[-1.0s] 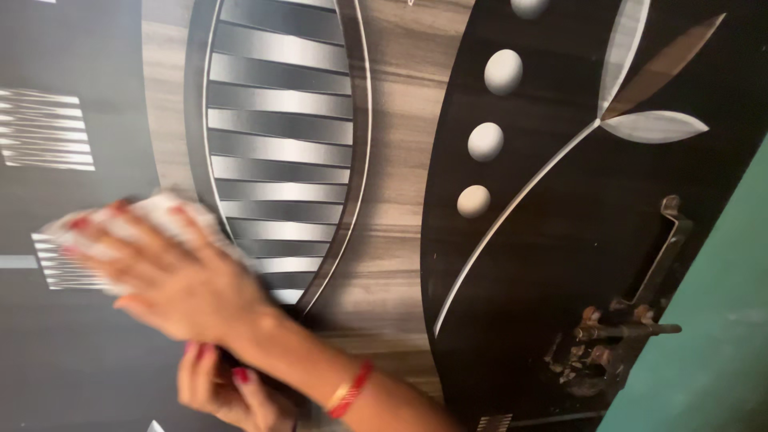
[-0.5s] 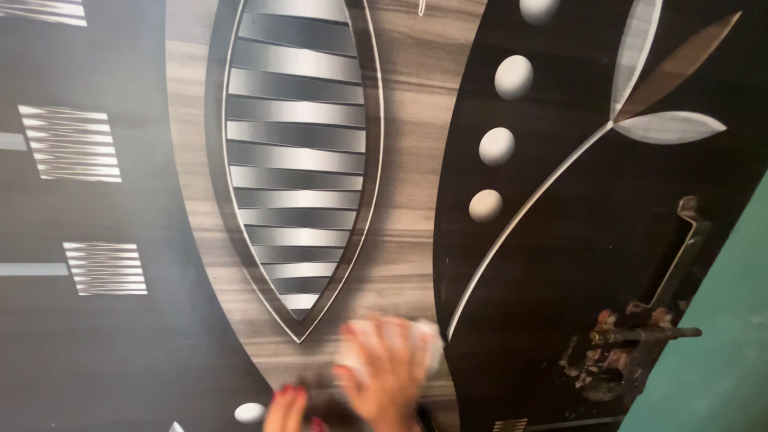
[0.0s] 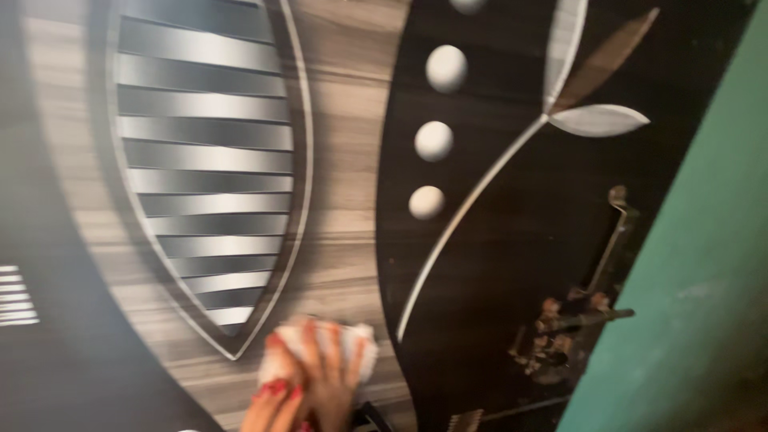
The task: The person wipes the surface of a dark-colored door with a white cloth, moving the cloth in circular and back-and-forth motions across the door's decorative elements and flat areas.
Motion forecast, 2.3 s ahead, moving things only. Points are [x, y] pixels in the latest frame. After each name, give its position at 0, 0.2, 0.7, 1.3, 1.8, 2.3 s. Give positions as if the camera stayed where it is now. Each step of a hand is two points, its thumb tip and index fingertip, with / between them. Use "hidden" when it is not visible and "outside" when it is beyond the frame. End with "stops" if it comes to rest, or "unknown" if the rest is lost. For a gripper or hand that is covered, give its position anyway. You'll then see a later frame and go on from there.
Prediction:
white cloth: [319, 354] [276, 337] [137, 247] outside [248, 326] hidden
left hand: [304, 417]/[296, 391] [289, 410]/[278, 357] [208, 250]/[156, 192] outside [289, 338]/[287, 294] unknown
right hand: [284, 355]/[294, 326] [282, 356]/[292, 314] [321, 372]/[310, 338] [318, 373]/[306, 346] [323, 368]/[316, 340] [330, 363]/[322, 343]

